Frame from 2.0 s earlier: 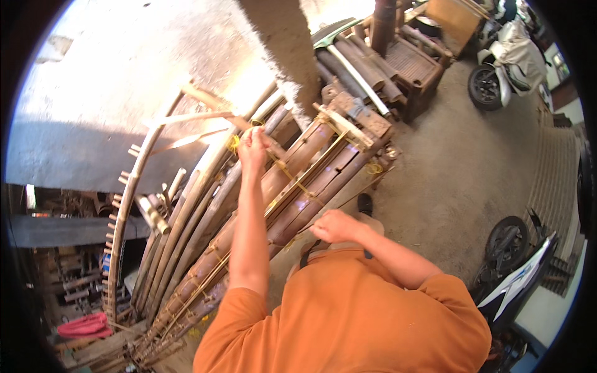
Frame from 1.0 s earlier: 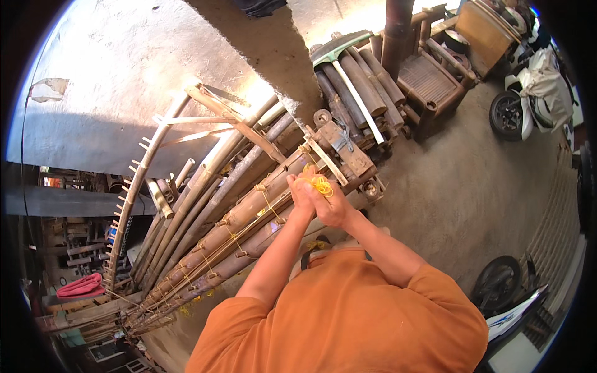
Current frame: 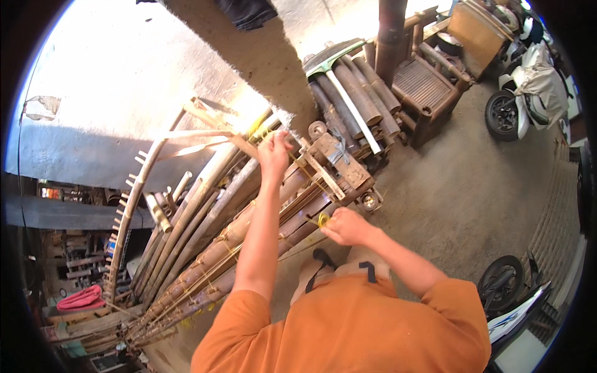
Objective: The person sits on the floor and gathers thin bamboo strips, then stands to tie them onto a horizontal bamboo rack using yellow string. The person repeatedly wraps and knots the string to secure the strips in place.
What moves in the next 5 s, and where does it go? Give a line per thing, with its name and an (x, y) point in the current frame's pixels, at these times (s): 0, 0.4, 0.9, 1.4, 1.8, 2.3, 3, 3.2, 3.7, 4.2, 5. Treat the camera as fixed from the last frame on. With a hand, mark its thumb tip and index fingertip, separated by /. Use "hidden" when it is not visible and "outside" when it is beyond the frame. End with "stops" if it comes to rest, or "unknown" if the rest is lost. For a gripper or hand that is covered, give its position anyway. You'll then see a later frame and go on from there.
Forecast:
yellow string with bundled ends: (231, 255) (231, 253) (232, 251) (243, 259) (248, 247) (264, 225) stops
yellow string with bundled ends: hidden hidden (196, 293) (196, 293) (204, 288) (214, 283) (223, 275) (225, 266) (241, 245) stops
yellow string with bundled ends: hidden hidden (187, 297) (187, 297) (187, 297) (187, 297) (187, 297) (188, 297) (190, 298) (175, 292) (192, 296)
left hand: (283, 138)/(289, 143) (248, 181)/(243, 175) (243, 251)/(237, 243) (236, 252)/(237, 249) (214, 213)/(217, 211) (217, 272)/(214, 267) (199, 262)/(205, 262) (190, 237)/(195, 236) (195, 289)/(195, 285) (195, 289)/(199, 284) (181, 259)/(183, 255)
right hand: (323, 231)/(335, 232) (358, 226)/(348, 223) (232, 264)/(230, 267) (225, 284)/(238, 285) (253, 292)/(260, 292) (218, 286)/(216, 291) (221, 310)/(233, 312) (225, 311)/(235, 312) (209, 305)/(206, 305) (168, 279)/(179, 271) (212, 311)/(210, 313)

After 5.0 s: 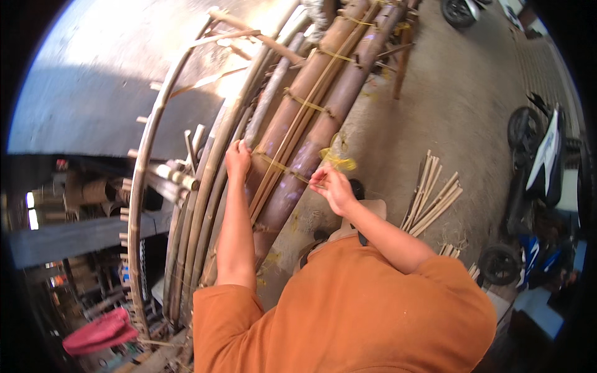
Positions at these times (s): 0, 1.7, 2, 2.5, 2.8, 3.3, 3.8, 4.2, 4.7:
yellow string with bundled ends: (280, 166) (245, 218) stops
yellow string with bundled ends: hidden (229, 271) (219, 263) (225, 274) (227, 267) (223, 265) stops
yellow string with bundled ends: (226, 266) (226, 266) (226, 266) (226, 266) (226, 268) (228, 269) (218, 283) (225, 280) (210, 303)
left hand: (242, 142)/(241, 143) (234, 257)/(228, 248) (235, 249)/(235, 245) (215, 246)/(222, 245) (206, 222)/(208, 219) (224, 284)/(219, 280) (217, 285)/(221, 281) (186, 255)/(190, 252) (209, 308)/(209, 303)
right hand: (322, 171)/(315, 185) (251, 271)/(248, 275) (193, 254)/(205, 246) (249, 291)/(263, 290) (256, 292)/(258, 287) (215, 296)/(215, 299) (198, 311)/(210, 310) (235, 317)/(247, 314) (223, 315)/(223, 318)

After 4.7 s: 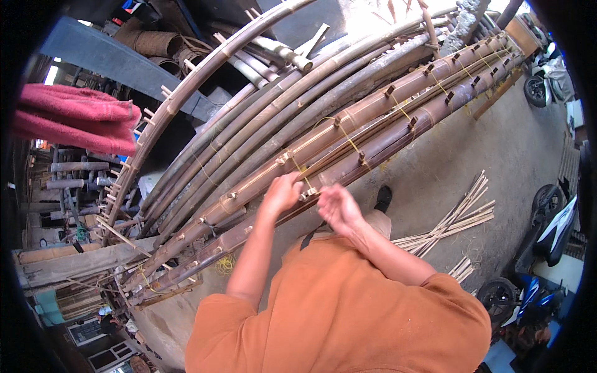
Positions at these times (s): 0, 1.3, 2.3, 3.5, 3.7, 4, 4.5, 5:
long thin bamboo strip: hidden hidden (432, 240) (460, 72) (443, 73) (481, 61) (484, 50) (487, 54)
left hand: (295, 178)/(294, 174) (288, 125)/(281, 120) (418, 251)/(420, 237) (417, 98)/(408, 106) (389, 95)/(378, 102) (473, 49)/(464, 46) (488, 52)/(485, 50) (497, 51)/(495, 51)
right hand: (328, 188)/(323, 193) (340, 212)/(338, 212) (420, 241)/(421, 244) (452, 91)/(446, 93) (460, 112)/(454, 115) (498, 116)/(494, 118) (523, 106)/(520, 107) (511, 73)/(508, 75)

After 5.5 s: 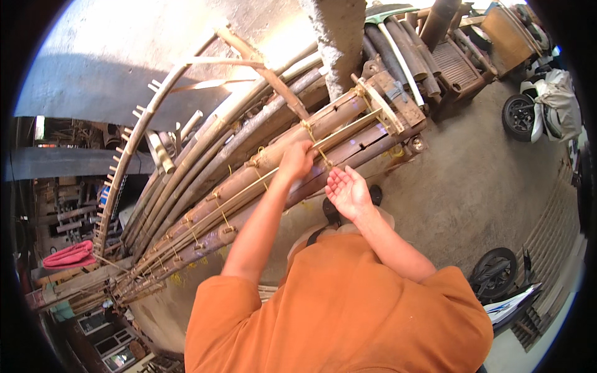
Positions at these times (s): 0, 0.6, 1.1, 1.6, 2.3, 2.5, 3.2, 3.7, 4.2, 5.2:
long thin bamboo strip: (252, 189) (269, 185) (253, 194) (237, 206) (227, 222) (211, 229) (204, 227) (197, 231) (198, 231) (184, 252)
left hand: (316, 151)/(313, 150) (312, 143)/(305, 142) (287, 161)/(287, 157) (289, 158)/(290, 153) (243, 188)/(234, 180) (241, 194)/(237, 191) (242, 191)/(240, 188) (257, 182)/(249, 177) (257, 179)/(253, 178) (262, 170)/(256, 166)
right hand: (347, 166)/(335, 169) (346, 164)/(336, 167) (345, 165)/(336, 166) (343, 166)/(337, 165) (311, 155)/(310, 142) (313, 148)/(312, 139) (315, 145)/(314, 137) (318, 142)/(325, 130) (321, 139)/(327, 132) (180, 232)/(176, 227)

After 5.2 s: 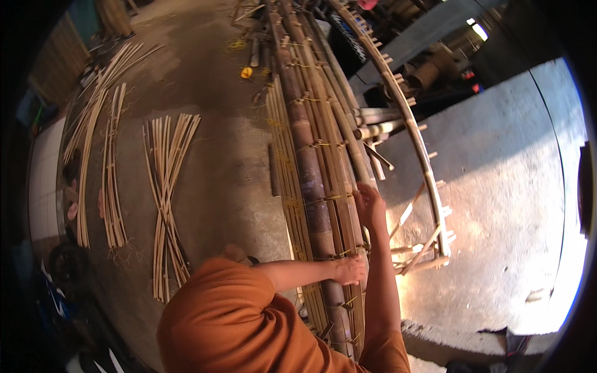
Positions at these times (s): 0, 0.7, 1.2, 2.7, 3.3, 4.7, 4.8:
long thin bamboo strip: (347, 200) (349, 165) (338, 190) (311, 208) stops
left hand: (357, 285)/(361, 280) (362, 285)/(365, 278) (355, 281)/(362, 271) (344, 284)/(347, 280) (344, 284)/(341, 277) (345, 285)/(349, 281) (350, 280)/(352, 274)
right hand: (357, 194)/(360, 187) (340, 166)/(341, 161) (351, 185)/(358, 174) (351, 334)/(353, 333) (355, 335)/(353, 335) (310, 291)/(307, 300) (306, 288)/(306, 296)

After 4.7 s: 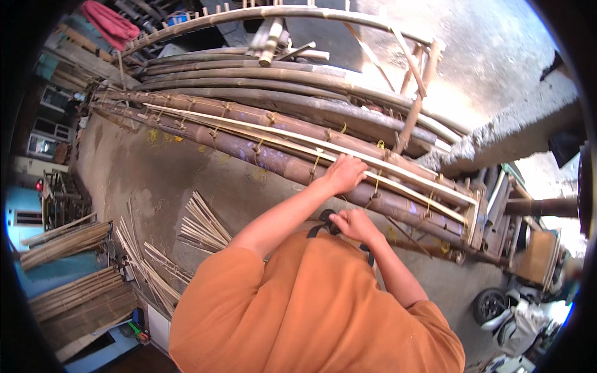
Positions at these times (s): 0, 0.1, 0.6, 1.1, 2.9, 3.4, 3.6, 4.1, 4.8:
yellow string with bundled ends: hidden hidden (269, 135) (255, 137) (228, 125) stops
left hand: (363, 175)/(364, 168) (354, 171)/(352, 164) (251, 148)/(250, 141) (258, 141)/(258, 135) (176, 121)/(176, 113) (182, 118)/(181, 114) (183, 122)/(184, 118) (192, 125)/(192, 122) (179, 117)/(180, 115)
right hand: (334, 216)/(345, 223) (330, 217)/(341, 221) (260, 172)/(271, 164) (262, 132)/(257, 143) (196, 130)/(194, 121) (199, 122)/(198, 117) (197, 124)/(200, 123) (177, 125)/(183, 128) (169, 147)/(179, 151)

